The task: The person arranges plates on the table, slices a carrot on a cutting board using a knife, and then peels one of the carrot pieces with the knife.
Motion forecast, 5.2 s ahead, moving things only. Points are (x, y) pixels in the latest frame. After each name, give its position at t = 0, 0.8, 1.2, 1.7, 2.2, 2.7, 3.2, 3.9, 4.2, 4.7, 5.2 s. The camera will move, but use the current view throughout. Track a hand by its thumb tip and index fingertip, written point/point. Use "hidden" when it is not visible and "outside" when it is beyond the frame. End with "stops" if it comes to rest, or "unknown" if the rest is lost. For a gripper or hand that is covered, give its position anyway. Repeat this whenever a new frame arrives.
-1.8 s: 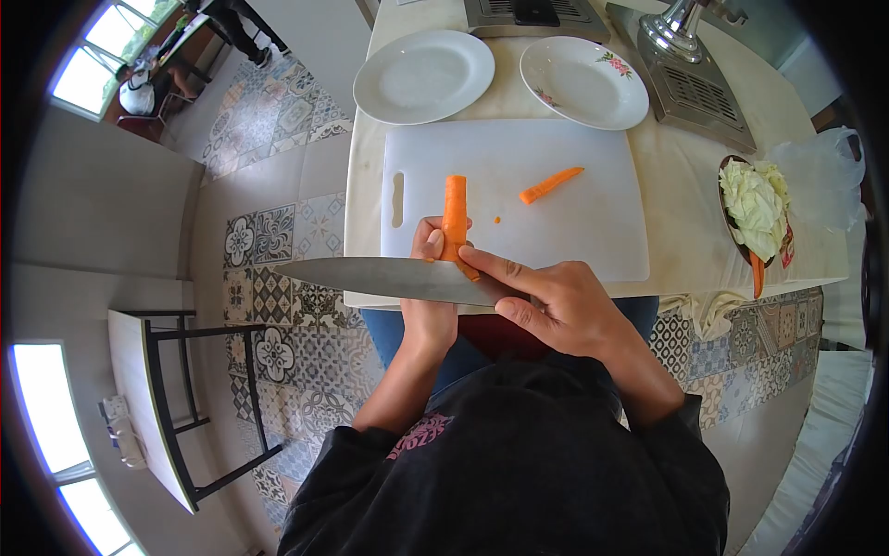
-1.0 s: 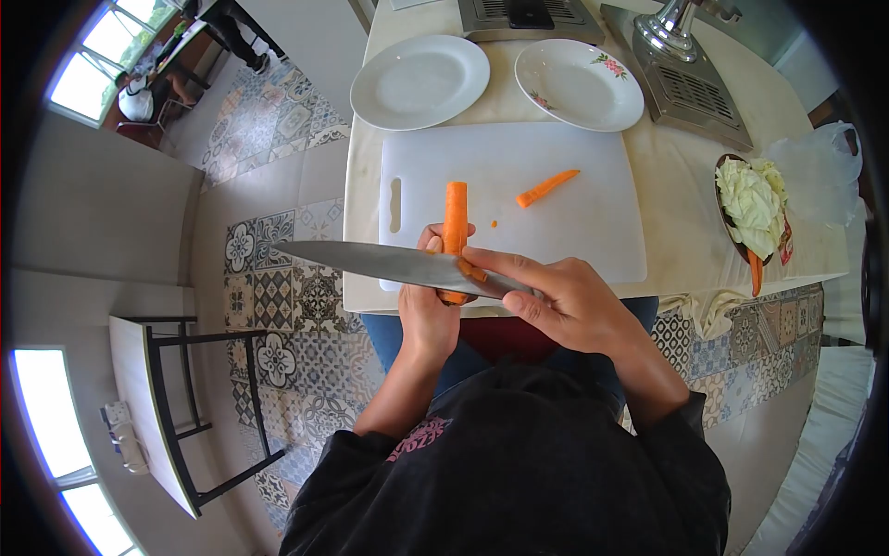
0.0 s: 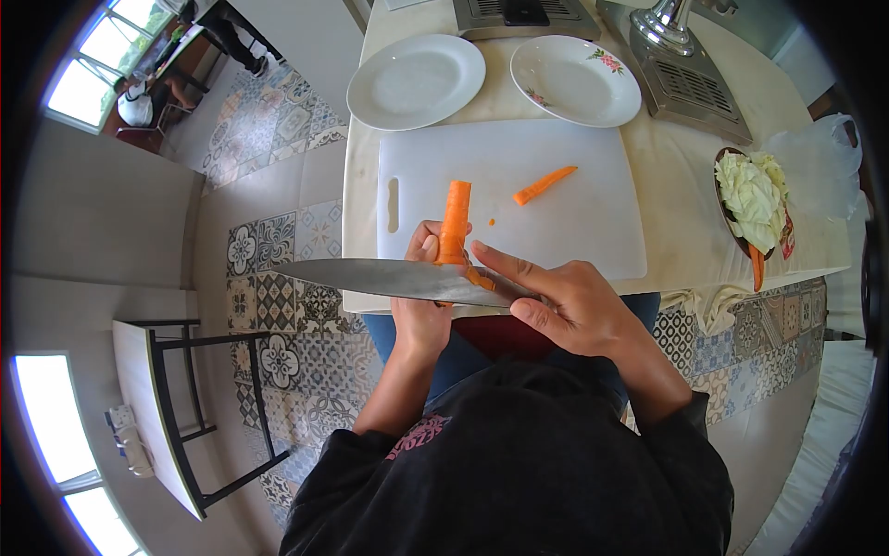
large chef's knife with white handle: (428, 281) (446, 242) (439, 267) (432, 291) (429, 284) (451, 230) (442, 252) (445, 240) (463, 197) (452, 226) (460, 193)
thick carrot piece: (453, 240) (466, 256) (453, 246) (456, 246) (454, 246) (467, 260) (450, 245) (457, 260) stops
left hand: (430, 240)/(462, 230) (461, 266)/(462, 246) (425, 236)/(464, 231) (427, 244)/(459, 243) (436, 245)/(461, 242) (444, 254)/(455, 237) (427, 245)/(463, 244) (432, 253)/(455, 229) stops
right hand: (508, 311)/(482, 245) (505, 279)/(482, 229) (509, 293)/(483, 251) (508, 318)/(474, 276) (498, 310)/(472, 255) (501, 266)/(482, 216) (498, 278)/(474, 227) (500, 266)/(478, 216) (516, 238)/(499, 189) (508, 259)/(487, 202) (506, 224)/(491, 179)

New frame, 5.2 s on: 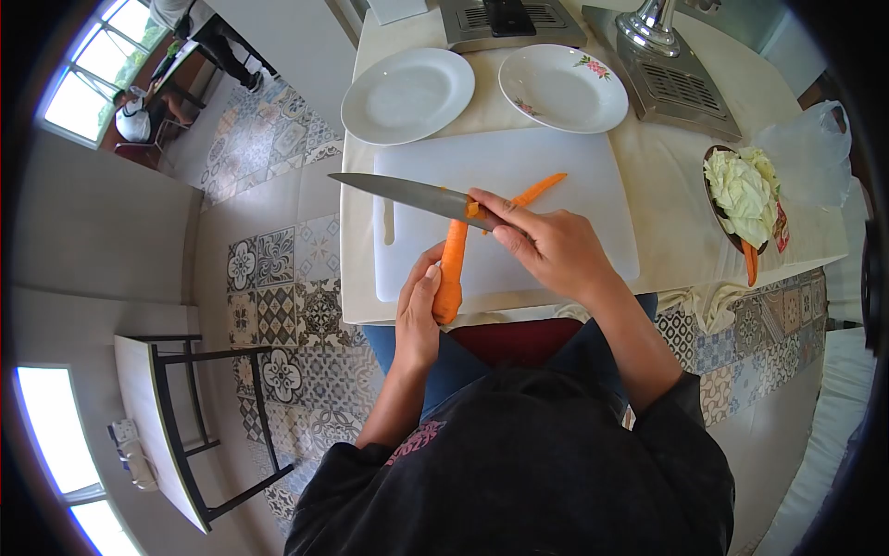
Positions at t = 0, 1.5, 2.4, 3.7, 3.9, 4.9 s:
large chef's knife with white handle: (451, 204) (441, 221) (425, 225) (422, 224) (421, 222) (418, 259)
thick carrot piece: (451, 268) (440, 261) (433, 253) (435, 259) (434, 257) (432, 235)
left hand: (427, 263)/(450, 246) (414, 255)/(450, 240) (409, 246)/(440, 241) (410, 249)/(436, 227) (408, 248)/(433, 225) (403, 239)/(432, 211)
right hand: (497, 233)/(480, 190) (492, 252)/(472, 203) (468, 245)/(446, 204) (469, 251)/(453, 203) (464, 249)/(449, 201) (476, 275)/(452, 219)

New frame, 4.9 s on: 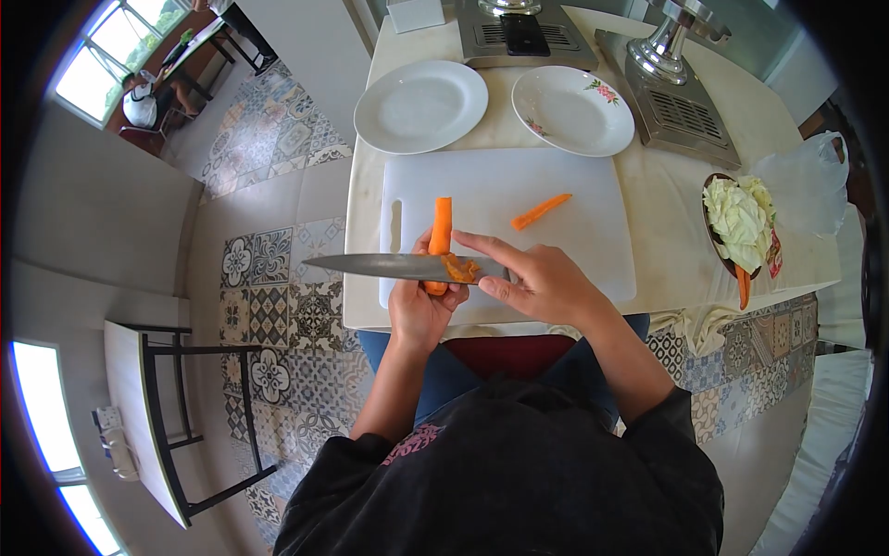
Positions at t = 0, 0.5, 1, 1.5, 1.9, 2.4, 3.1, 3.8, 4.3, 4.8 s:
large chef's knife with white handle: (428, 268) (422, 283) (443, 217) (426, 254) (435, 228) (429, 238) (450, 192) (463, 201) (470, 208) (467, 215)
thick carrot piece: (440, 246) (436, 246) (447, 262) (439, 251) (443, 258) (438, 257) (447, 254) (408, 254) stops
left hand: (413, 247)/(442, 222) (408, 248)/(429, 223) (422, 262)/(449, 238) (412, 252)/(449, 249) (420, 259)/(452, 250) (416, 252)/(448, 244) (422, 260)/(451, 233) (388, 257)/(411, 230) stops
right hand: (483, 288)/(463, 232) (469, 300)/(450, 249) (481, 248)/(467, 208) (480, 278)/(459, 235) (483, 261)/(465, 216) (482, 263)/(466, 214) (500, 235)/(488, 190) (502, 241)/(479, 212) (511, 257)/(474, 241) (501, 256)/(494, 228)

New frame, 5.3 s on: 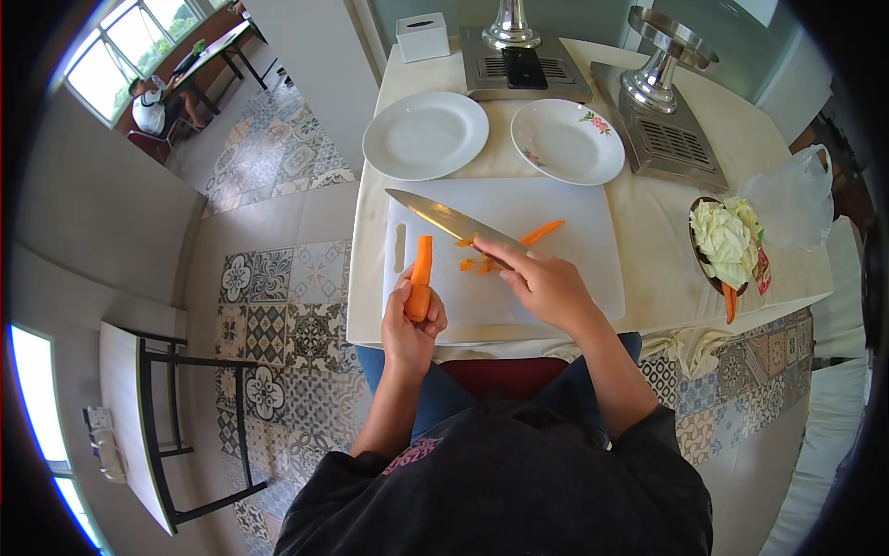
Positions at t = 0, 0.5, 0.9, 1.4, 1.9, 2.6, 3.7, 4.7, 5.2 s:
large chef's knife with white handle: (479, 234) (479, 242) (483, 234) (482, 238) (509, 251) (536, 239) (511, 231) (447, 277) (452, 269)
thick carrot piece: (420, 279) (456, 272) (483, 288) (481, 285) (492, 296) (458, 257) (482, 273) (459, 269) (461, 275)
left hand: (402, 281)/(425, 259) (437, 279)/(448, 234) (473, 300)/(475, 245) (467, 296)/(470, 231) (482, 306)/(472, 231) (440, 259)/(473, 242) (483, 293)/(482, 243) (468, 305)/(456, 240) (469, 317)/(458, 247)
right hand: (514, 277)/(483, 249) (512, 273)/(493, 225) (520, 270)/(512, 206) (519, 272)/(511, 207) (546, 287)/(547, 216) (557, 288)/(575, 232) (525, 235)/(496, 231) (483, 300)/(478, 246) (495, 298)/(487, 240)

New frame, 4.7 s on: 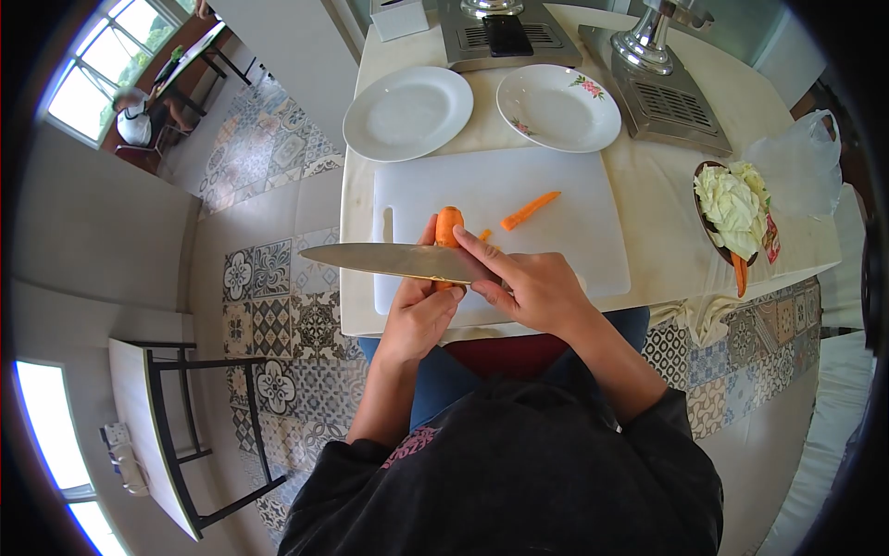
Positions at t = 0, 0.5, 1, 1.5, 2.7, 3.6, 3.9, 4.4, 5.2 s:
large chef's knife with white handle: (433, 263) (438, 255) (438, 283) (454, 221) (433, 259) (435, 260) (435, 264) (438, 229) (437, 258)
left hand: (458, 291)/(442, 222) (460, 304)/(445, 229) (461, 315)/(440, 225) (461, 303)/(445, 232) (453, 279)/(450, 237) (444, 268)/(451, 245) (449, 271)/(447, 237) (448, 271)/(452, 245) (446, 273)/(455, 251)
right hand: (475, 284)/(464, 228) (487, 283)/(473, 220) (484, 304)/(468, 233) (503, 255)/(487, 204) (477, 282)/(465, 223) (482, 283)/(469, 226) (481, 286)/(470, 222) (478, 259)/(465, 214) (484, 281)/(468, 229)

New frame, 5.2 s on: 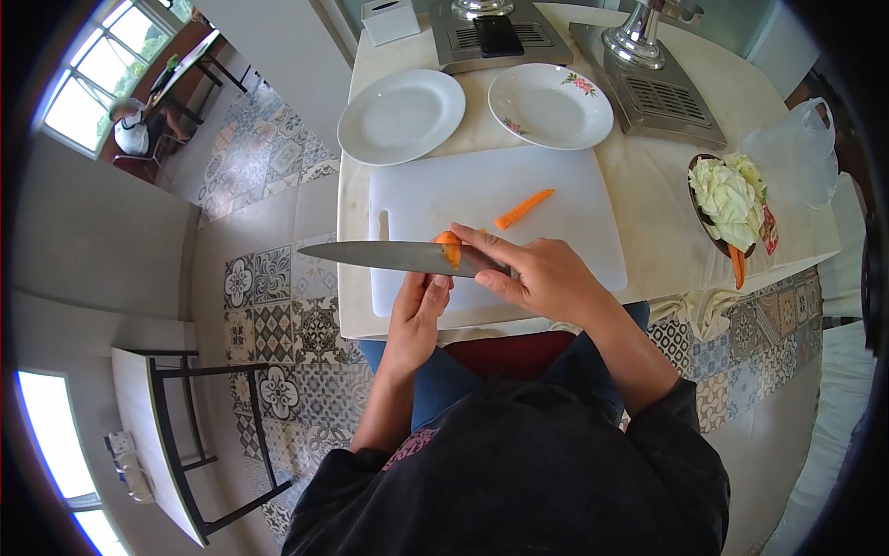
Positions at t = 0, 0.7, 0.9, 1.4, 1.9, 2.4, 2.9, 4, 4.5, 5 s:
large chef's knife with white handle: (431, 259) (461, 216) (472, 212) (452, 223) (430, 275) (472, 217) (439, 254) (413, 276) (418, 261) (421, 286)
thick carrot piece: (442, 267) (426, 267) (416, 269) (430, 268) (444, 262) (438, 257) (416, 239) (415, 235) (423, 233) (430, 236)
left hand: (441, 273)/(449, 251) (424, 269)/(427, 243) (416, 271)/(417, 245) (429, 273)/(428, 237) (447, 295)/(443, 239) (421, 258)/(432, 243) (391, 221)/(419, 207) (388, 226)/(413, 204) (402, 226)/(428, 202) (408, 225)/(430, 204)
right hand: (478, 280)/(461, 229) (489, 243)/(471, 214) (501, 248)/(467, 228) (494, 253)/(487, 203) (473, 300)/(459, 242) (513, 235)/(480, 232) (480, 276)/(453, 266) (458, 307)/(445, 253) (475, 295)/(461, 248) (472, 311)/(449, 257)

